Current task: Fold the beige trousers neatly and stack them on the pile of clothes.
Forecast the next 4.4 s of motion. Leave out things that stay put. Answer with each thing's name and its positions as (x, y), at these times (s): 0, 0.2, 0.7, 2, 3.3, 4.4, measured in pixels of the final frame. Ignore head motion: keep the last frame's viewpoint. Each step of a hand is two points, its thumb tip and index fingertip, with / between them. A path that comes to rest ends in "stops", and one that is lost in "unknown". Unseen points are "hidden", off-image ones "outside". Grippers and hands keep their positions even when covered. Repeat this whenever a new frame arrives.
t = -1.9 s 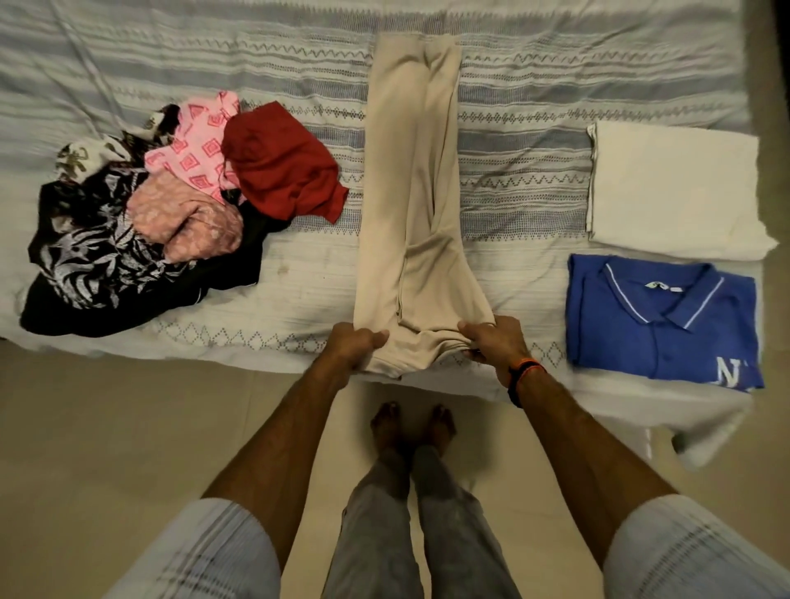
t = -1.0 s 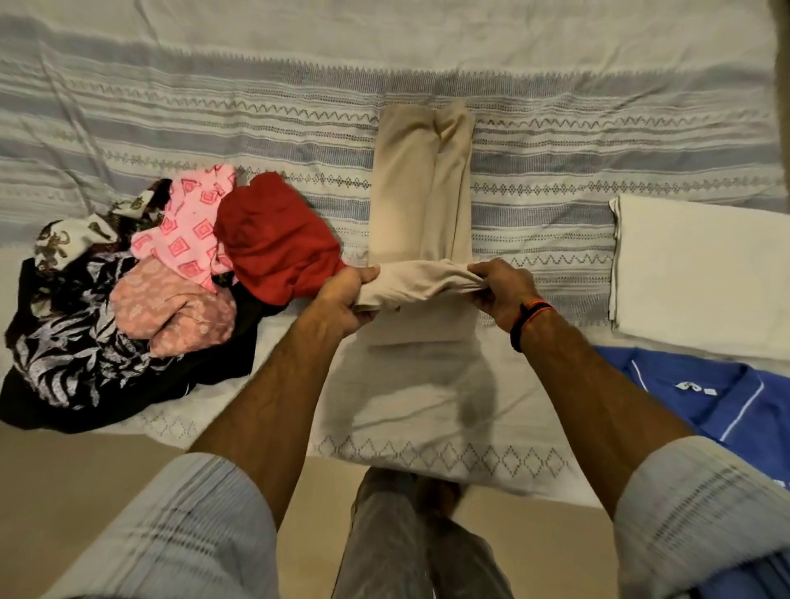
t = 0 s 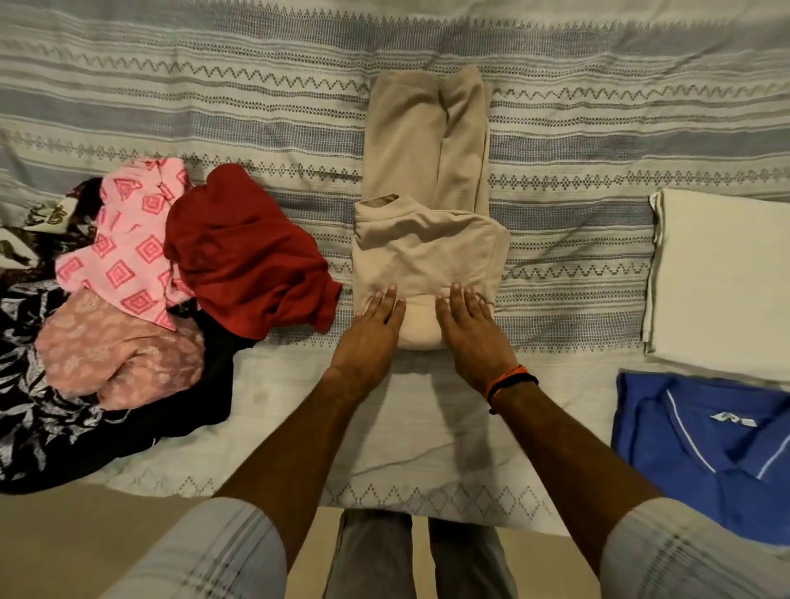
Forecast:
beige trousers: (427, 228) (429, 231) (448, 315) (441, 284) (441, 284) (490, 283)
left hand: (375, 341)/(400, 290) (375, 343)/(402, 302) (387, 449)/(417, 404) (410, 250)/(395, 213) (417, 347)/(386, 228) (473, 296)/(450, 269)
right hand: (465, 330)/(443, 289) (468, 335)/(449, 298) (519, 449)/(496, 412) (476, 247)/(472, 218) (459, 272)/(514, 220) (551, 282)/(563, 270)

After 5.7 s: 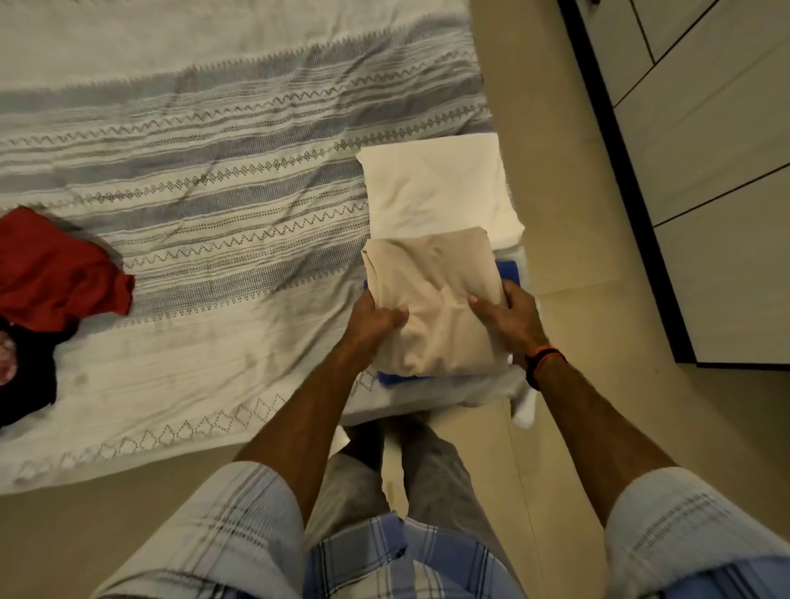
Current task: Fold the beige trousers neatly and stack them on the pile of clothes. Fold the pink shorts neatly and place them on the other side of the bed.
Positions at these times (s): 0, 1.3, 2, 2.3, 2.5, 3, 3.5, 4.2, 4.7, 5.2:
beige trousers: (436, 304) (439, 323) (443, 358) (443, 358) (443, 358) (443, 358) (443, 358) hidden hidden hidden
folded white cloth: (438, 191) (438, 191) (438, 199) (436, 203) (435, 202) (440, 184) (456, 258) (454, 315) (453, 313) (448, 331)
left hand: (409, 313)/(391, 288) (437, 306)/(402, 285) (403, 212)/(373, 210) (406, 203)/(374, 211) (408, 204)/(391, 212) (397, 186)/(386, 175) (407, 266)/(397, 248) (436, 337)/(408, 296) (444, 345)/(422, 305) (364, 343)/(328, 312)
right hand: (466, 294)/(478, 287) (494, 294)/(499, 270) (489, 198)/(510, 183) (475, 194)/(503, 185) (461, 193)/(478, 188) (472, 159)/(482, 151) (500, 232)/(500, 218) (475, 328)/(484, 288) (468, 335)/(473, 295) (408, 321)/(411, 287)

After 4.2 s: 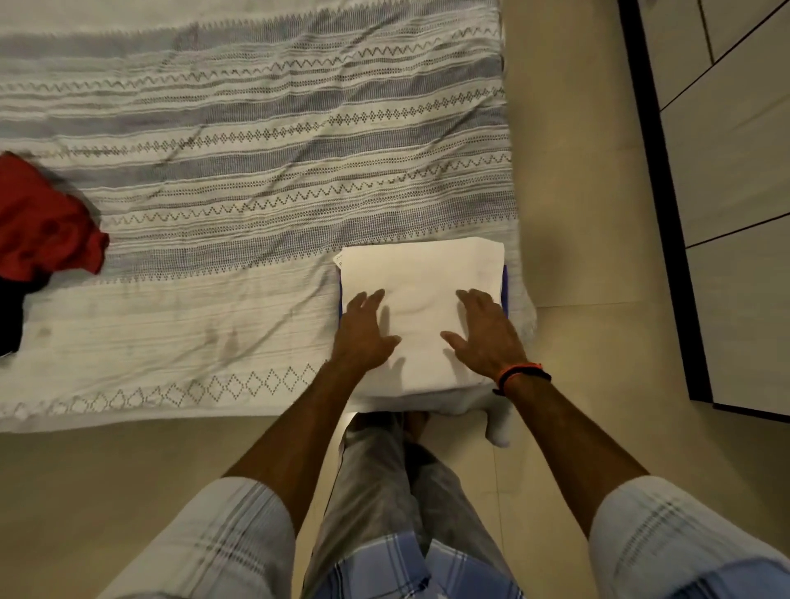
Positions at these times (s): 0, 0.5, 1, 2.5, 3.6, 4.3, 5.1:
folded white cloth: (422, 316) (422, 314) (397, 333) hidden hidden hidden hidden
pink leaf-print shorts: outside outside outside (13, 299) outside outside outside
left hand: (400, 338)/(377, 289) (409, 347)/(393, 301) (299, 335)/(269, 295) outside outside outside unknown
right hand: (443, 333)/(462, 290) (436, 339)/(450, 297) (352, 316)/(363, 278) outside outside outside unknown

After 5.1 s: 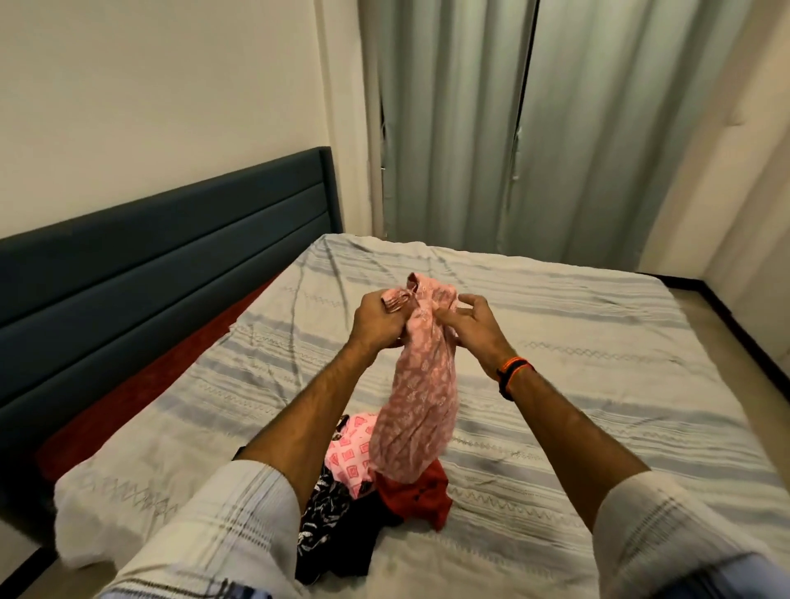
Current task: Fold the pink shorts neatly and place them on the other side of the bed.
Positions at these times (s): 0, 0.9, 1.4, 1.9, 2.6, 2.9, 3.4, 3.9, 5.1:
pink leaf-print shorts: (420, 377) (557, 354) (568, 360) (565, 323) (563, 323) (559, 352) (560, 364) (553, 351) (543, 347)
left hand: (421, 302)/(413, 305) (554, 261)/(544, 267) (550, 271)/(539, 278) (520, 232)/(498, 231) (516, 217)/(512, 222) (524, 242)/(500, 249) (562, 256)/(558, 260) (554, 275)/(578, 271) (548, 276)/(522, 274)
right hand: (431, 305)/(452, 297) (575, 256)/(584, 254) (620, 219)/(618, 216) (641, 217)/(637, 223) (655, 229)/(646, 235) (624, 249)/(641, 264) (569, 256)/(563, 262) (562, 266)/(551, 267) (596, 273)/(603, 280)

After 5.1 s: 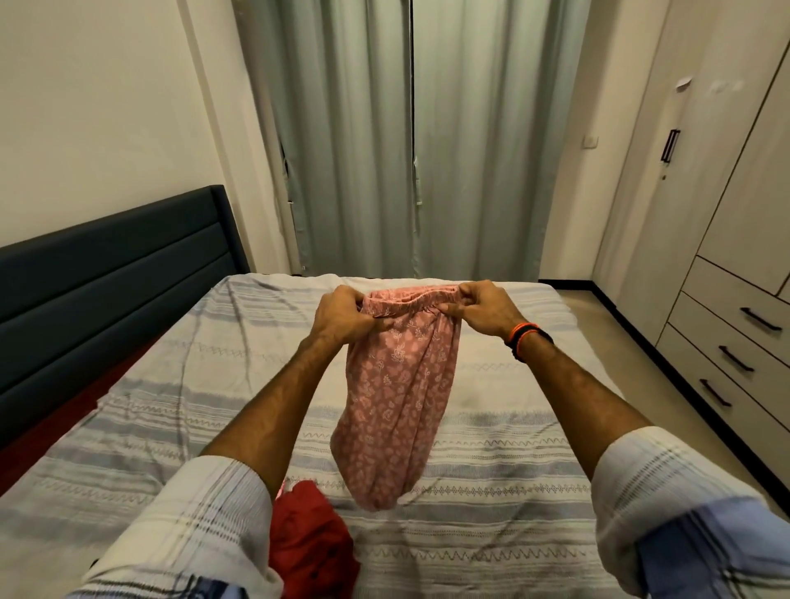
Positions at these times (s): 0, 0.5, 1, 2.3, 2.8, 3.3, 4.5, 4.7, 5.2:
pink leaf-print shorts: (397, 389) (417, 399) (418, 416) (416, 502) (429, 592) outside outside stops
left hand: (392, 313)/(371, 313) (389, 315)/(377, 317) (399, 326)/(386, 338) (385, 573)/(377, 569) outside outside outside outside outside
right hand: (438, 304)/(448, 310) (454, 306)/(457, 318) (456, 317)/(459, 330) (461, 577)/(466, 589) outside outside outside outside outside

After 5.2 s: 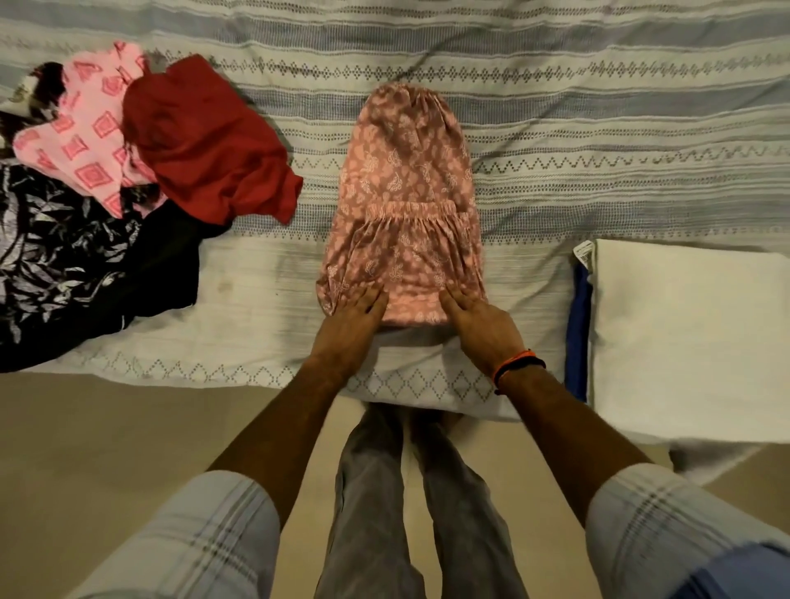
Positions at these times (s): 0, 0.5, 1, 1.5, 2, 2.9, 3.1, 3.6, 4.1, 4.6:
pink leaf-print shorts: (405, 212) (411, 258) (422, 267) (409, 232) (404, 240) (405, 239) (407, 241) (455, 201) (672, 163) (757, 140)
left hand: (366, 327)/(384, 281) (362, 371)/(378, 336) (353, 299)/(352, 272) (355, 221)/(346, 171) (388, 282)/(377, 218) (385, 237)/(342, 240) (386, 246)/(362, 237) (429, 207)/(398, 191) (654, 164)/(586, 148) (729, 142)/(681, 130)
right hand: (463, 313)/(444, 280) (500, 354)/(471, 335) (505, 295)/(496, 279) (468, 207)/(465, 174) (419, 280)/(432, 221) (436, 234)/(472, 232) (432, 236)/(455, 230) (489, 195)/(513, 192) (730, 152)/(747, 148) outside

